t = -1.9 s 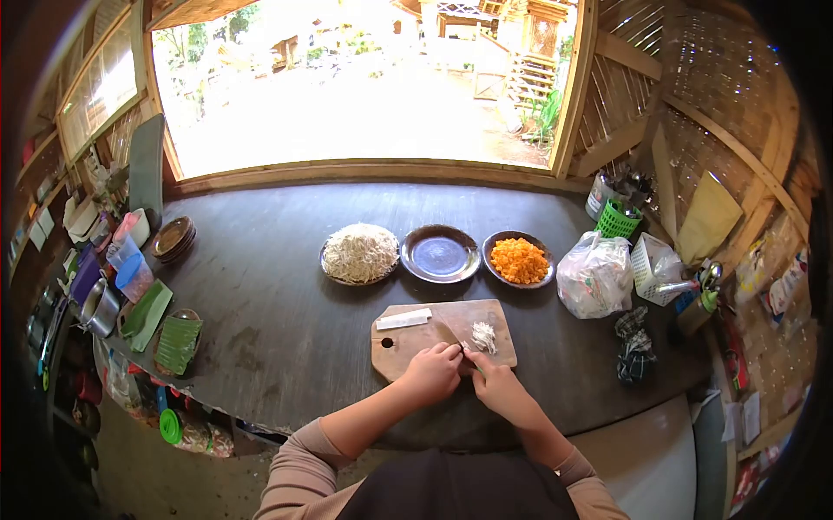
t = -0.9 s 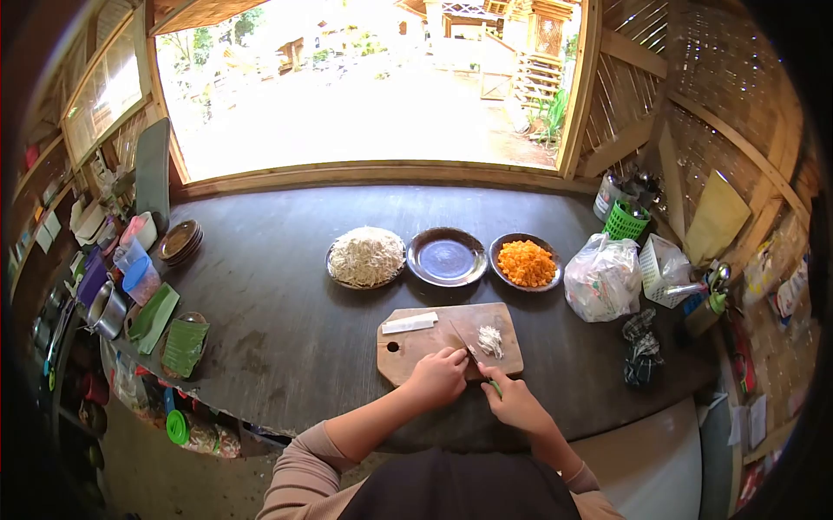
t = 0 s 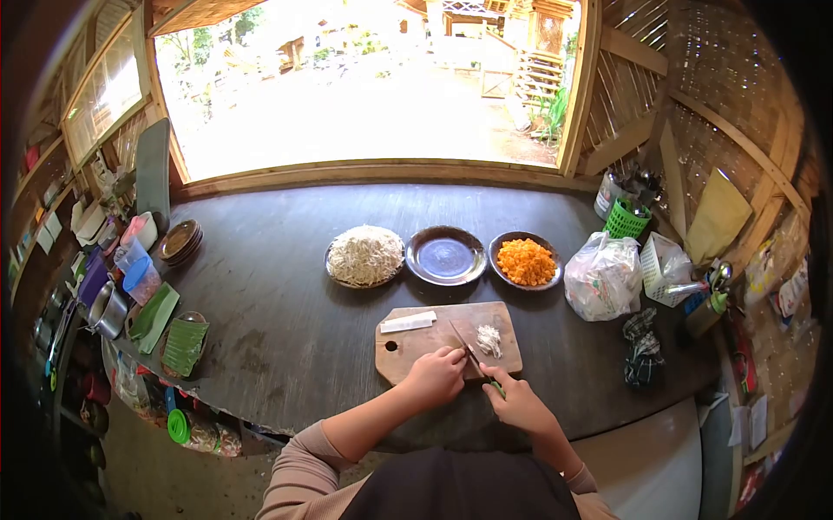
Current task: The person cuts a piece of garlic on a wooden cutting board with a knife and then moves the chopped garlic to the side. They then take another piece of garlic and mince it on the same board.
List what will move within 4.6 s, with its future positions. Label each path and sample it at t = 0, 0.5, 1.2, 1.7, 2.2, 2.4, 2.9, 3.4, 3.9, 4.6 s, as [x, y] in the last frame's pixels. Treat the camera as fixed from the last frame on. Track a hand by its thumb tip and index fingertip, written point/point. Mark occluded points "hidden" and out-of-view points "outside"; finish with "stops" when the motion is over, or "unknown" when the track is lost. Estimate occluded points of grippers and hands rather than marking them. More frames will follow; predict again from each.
right hand: [486, 386]/[484, 367] [479, 372]/[475, 352] [480, 375]/[477, 356] [480, 381]/[479, 361] [475, 372]/[471, 352] [477, 370]/[472, 351] [484, 384]/[481, 365] [476, 370]/[473, 351] [485, 386]/[480, 367] [484, 377]/[482, 356]

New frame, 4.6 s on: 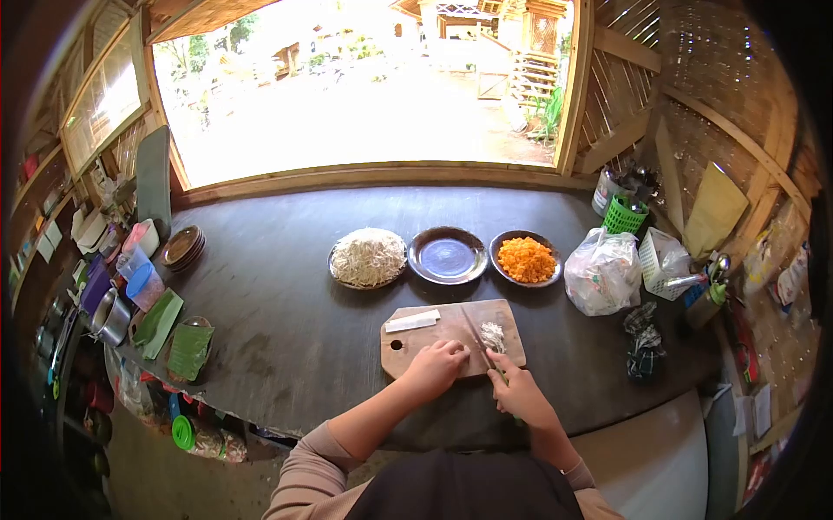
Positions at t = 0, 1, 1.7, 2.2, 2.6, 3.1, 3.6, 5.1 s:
green-handled kitchen knife: [485, 352] [480, 365] [486, 368] [481, 362] [487, 369] stops
left hand: [456, 364]/[465, 353] [463, 375]/[466, 365] stops
right hand: [489, 372]/[486, 352] [487, 385]/[484, 365] [490, 386]/[487, 364] [487, 382]/[482, 362] [494, 391]/[490, 370] stops

